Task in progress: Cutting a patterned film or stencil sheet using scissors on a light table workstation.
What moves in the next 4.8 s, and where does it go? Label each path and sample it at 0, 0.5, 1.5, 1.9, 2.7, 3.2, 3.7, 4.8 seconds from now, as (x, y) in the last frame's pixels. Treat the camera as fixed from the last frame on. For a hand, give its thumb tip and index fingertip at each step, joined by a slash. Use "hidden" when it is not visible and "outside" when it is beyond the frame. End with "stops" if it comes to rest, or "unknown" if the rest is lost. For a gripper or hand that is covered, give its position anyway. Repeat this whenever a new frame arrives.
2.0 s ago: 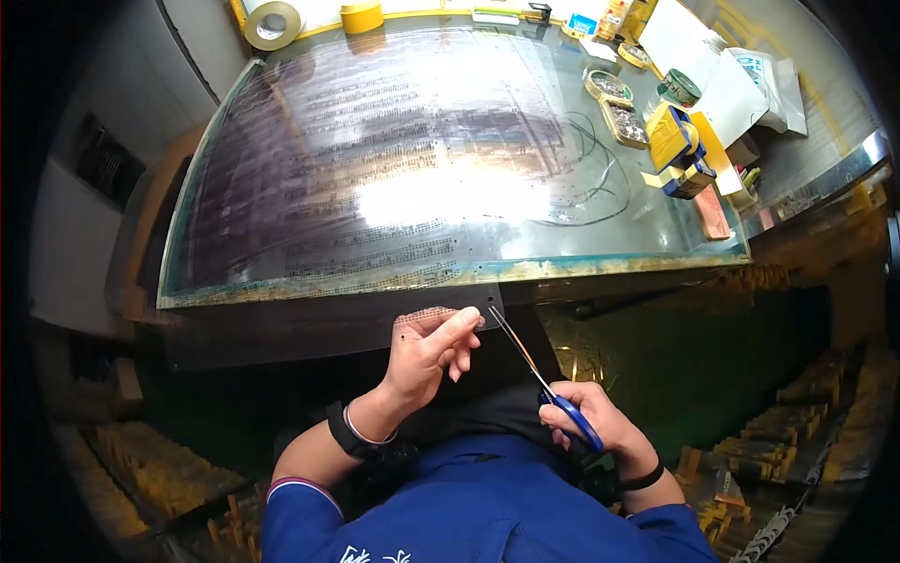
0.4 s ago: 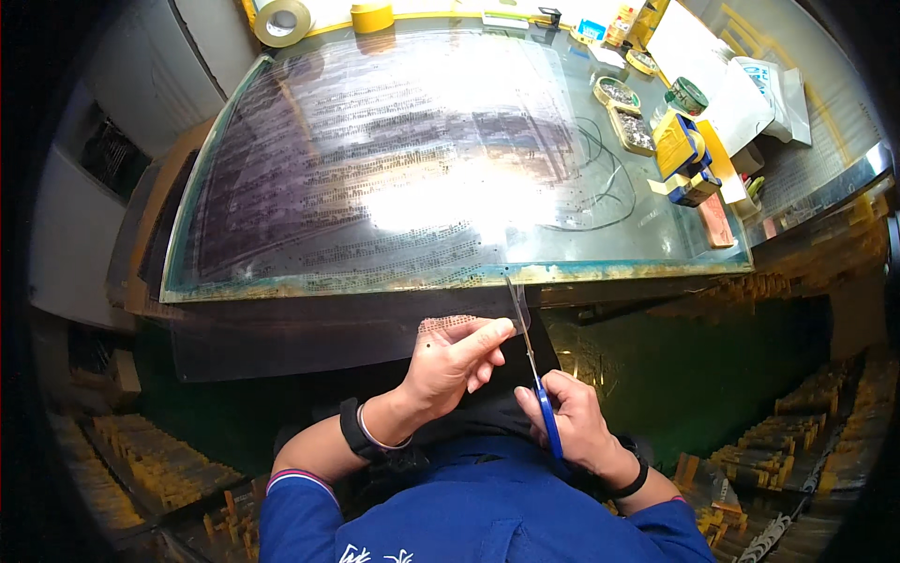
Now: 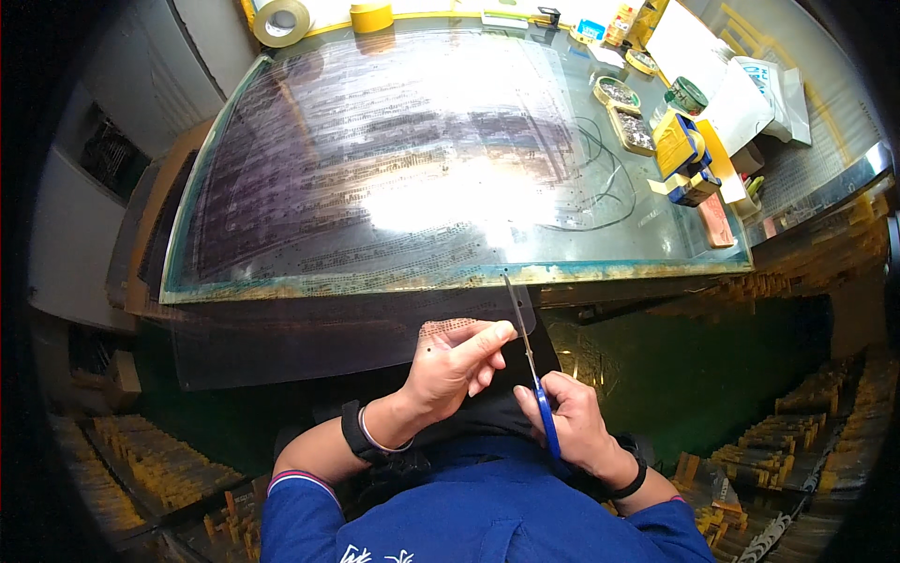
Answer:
blue-handled scissors: (530, 359) (533, 354) (541, 327) (543, 316) (542, 306) (604, 357) (487, 178) (549, 302)
clear film sheet with dense printed rows: (371, 218) (375, 228) (378, 241) (383, 247) (386, 246) (374, 214) (395, 91) (366, 206)
left hand: (501, 330)/(511, 334) (510, 346)/(521, 351) (529, 375)/(535, 386) (534, 385)/(539, 398) (536, 389)/(545, 398) (489, 375)/(501, 387) (83, 378)/(114, 313) (478, 348)/(491, 344)
right hand: (518, 394)/(545, 409) (519, 389)/(546, 405) (526, 362)/(540, 378) (522, 354)/(548, 373) (523, 337)/(544, 359) (570, 388)/(575, 391) (490, 225)/(508, 204) (514, 332)/(515, 335)

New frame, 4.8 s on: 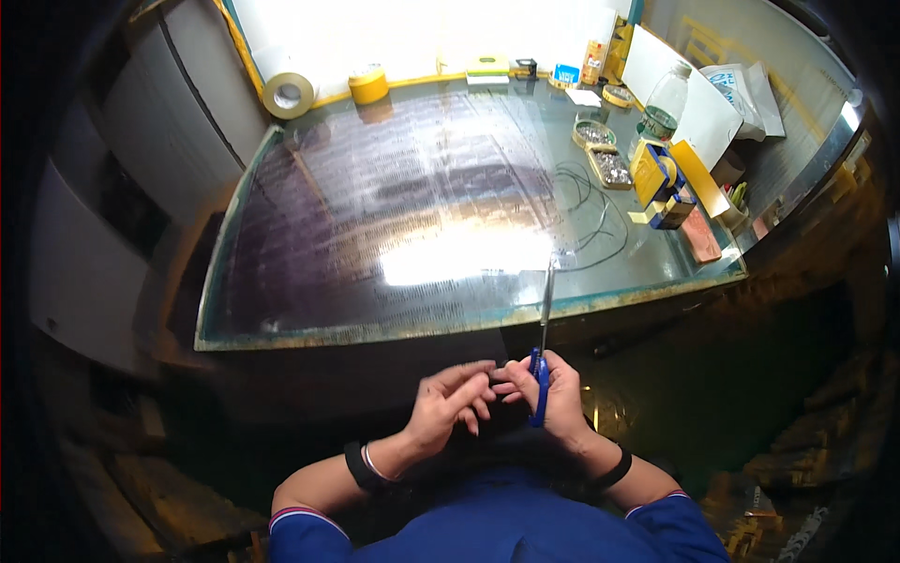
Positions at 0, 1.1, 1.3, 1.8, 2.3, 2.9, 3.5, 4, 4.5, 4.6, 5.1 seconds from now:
blue-handled scissors: (543, 338) (531, 397) (557, 374) (544, 393) (536, 394) (537, 385) (534, 380) (536, 377) (538, 372) (538, 373) (538, 362)
clear film sheet with dense printed rows: (377, 267) (369, 265) (385, 273) (374, 263) (378, 264) (381, 268) (383, 276) (384, 286) (386, 296) (386, 297) (388, 304)
left hand: (482, 384)/(496, 380) (500, 348)/(510, 343) (520, 366)/(528, 361) (499, 349)/(508, 341) (508, 349)/(519, 344) (511, 355)/(521, 351) (515, 377)/(525, 372) unknown
right hand: (513, 366)/(516, 370) (537, 418)/(524, 451) (556, 399)/(541, 431) (568, 401)/(547, 450) (536, 419)/(530, 448) (529, 420)/(536, 441) (525, 414)/(533, 434) (528, 408)/(533, 429) (530, 402)/(527, 422) (529, 403)/(528, 425) (533, 390)/(531, 420)

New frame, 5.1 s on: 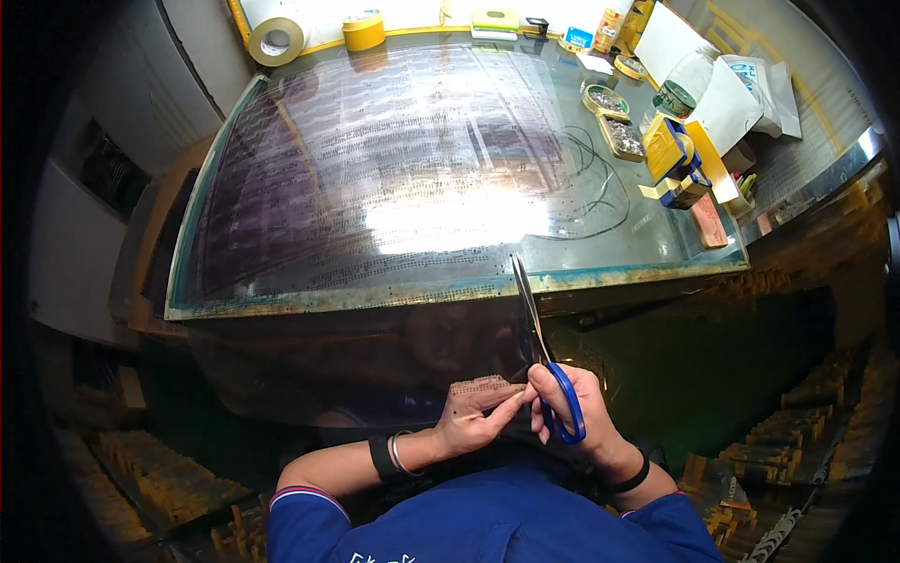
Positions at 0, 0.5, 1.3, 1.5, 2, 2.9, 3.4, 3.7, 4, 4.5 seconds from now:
blue-handled scissors: (540, 338) (555, 347) (534, 372) (535, 371) (526, 372) (529, 356) (532, 345) (533, 345) (531, 334) (525, 320)
clear film sheet with dense printed rows: (374, 265) (362, 240) (350, 229) (351, 226) (358, 227) (365, 242) (370, 252) (370, 254) (371, 259) (371, 268)
left hand: (521, 399)/(532, 387) (499, 364)/(510, 360) (467, 326)/(478, 338) (474, 326)/(482, 335) (482, 328)/(488, 336) (504, 349)/(513, 358) (515, 366)/(526, 374) (515, 371)/(526, 380) (518, 377)/(527, 386) (520, 385)/(529, 395)
right hand: (534, 369)/(529, 402) (540, 380)/(543, 405) (544, 405)/(549, 421) (545, 406)/(550, 426) (514, 411)/(537, 426) (514, 390)/(537, 405) (519, 386)/(534, 394) (519, 385)/(538, 395) (514, 372)/(536, 387) (507, 356)/(528, 375)

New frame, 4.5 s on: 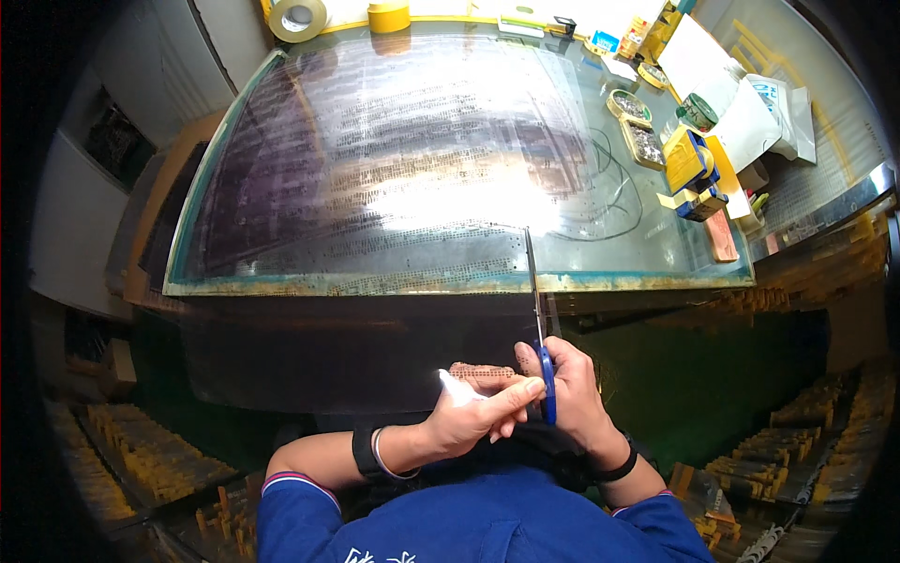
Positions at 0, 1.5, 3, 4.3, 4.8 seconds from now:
blue-handled scissors: (539, 318) (532, 197) (609, 291) (602, 296) (613, 298)
clear film sheet with dense printed rows: (387, 253) (351, 252) (375, 201) (148, 237) (148, 237)
left hand: (532, 384)/(539, 394) (485, 408)/(494, 424) (201, 330)/(207, 308) (221, 305)/(220, 315) (150, 296)/(145, 295)
right hand: (518, 354)/(537, 374) (522, 254)/(536, 232) (571, 316)/(588, 307) (565, 324)/(573, 314) (572, 330)/(579, 319)

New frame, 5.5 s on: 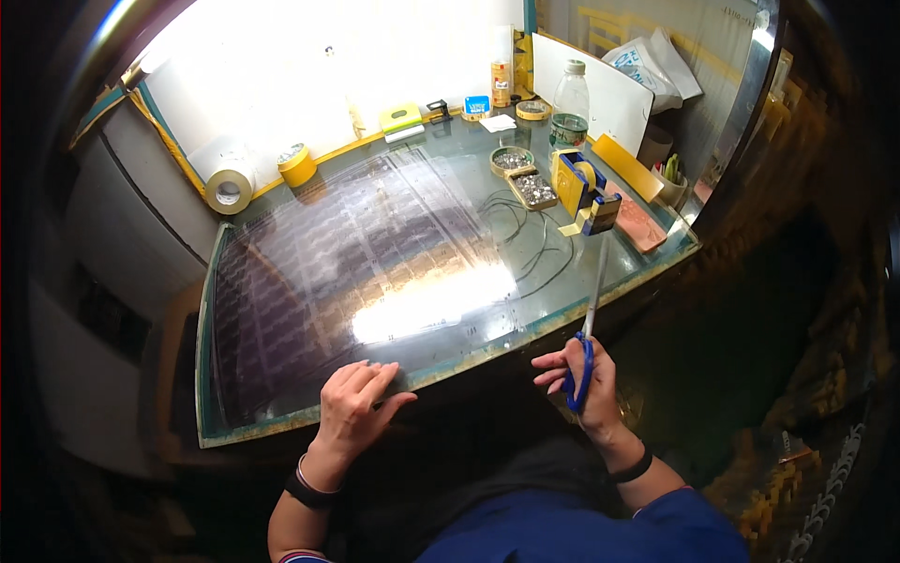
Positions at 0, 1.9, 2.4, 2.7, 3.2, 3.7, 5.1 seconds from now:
blue-handled scissors: (588, 324) (534, 394) (516, 418) (516, 420) (511, 427) (506, 417) (502, 406)
clear film sheet with sparse dot marks: (359, 267) (349, 312) (349, 317) (348, 320) (349, 323) (350, 328) (362, 353)
left hand: (411, 396)/(396, 366) (474, 391)/(488, 390) unknown
right hand: (576, 344)/(565, 353) (557, 430)/(526, 438) (551, 420)/(523, 473) (551, 418)/(528, 477) (515, 454)/(523, 476) (504, 451)/(519, 467) (501, 435)/(504, 452)

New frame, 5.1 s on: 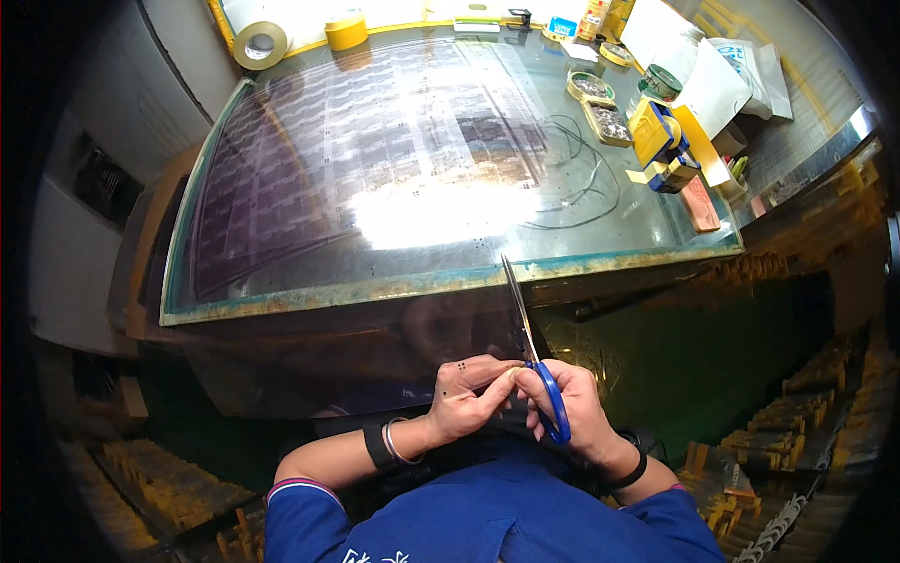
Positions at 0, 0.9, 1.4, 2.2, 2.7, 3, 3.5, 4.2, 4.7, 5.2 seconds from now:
blue-handled scissors: (530, 341) (526, 329) (540, 352) (526, 365) (521, 367) (519, 360) (519, 358) (522, 348) (519, 335) (517, 327)
clear film sheet with sparse dot marks: (361, 242) (361, 252) (339, 215) (337, 219) (342, 219) (346, 221) (348, 227) (355, 241) (356, 249) (357, 255)
left hand: (514, 375)/(525, 366) (514, 390)/(523, 381) (466, 330)/(479, 323) (458, 319)/(466, 324) (471, 319)/(477, 323) (477, 320)/(484, 325) (481, 330)/(490, 335) (497, 352)/(505, 360) (502, 363)/(511, 374) (504, 372)/(513, 387)
right hand: (522, 375)/(515, 394) (518, 360)/(516, 390) (531, 391)/(545, 404) (537, 400)/(547, 418) (511, 405)/(534, 422) (508, 397)/(536, 410) (507, 394)/(536, 408) (507, 384)/(531, 396) (509, 380)/(530, 388) (503, 362)/(520, 378)

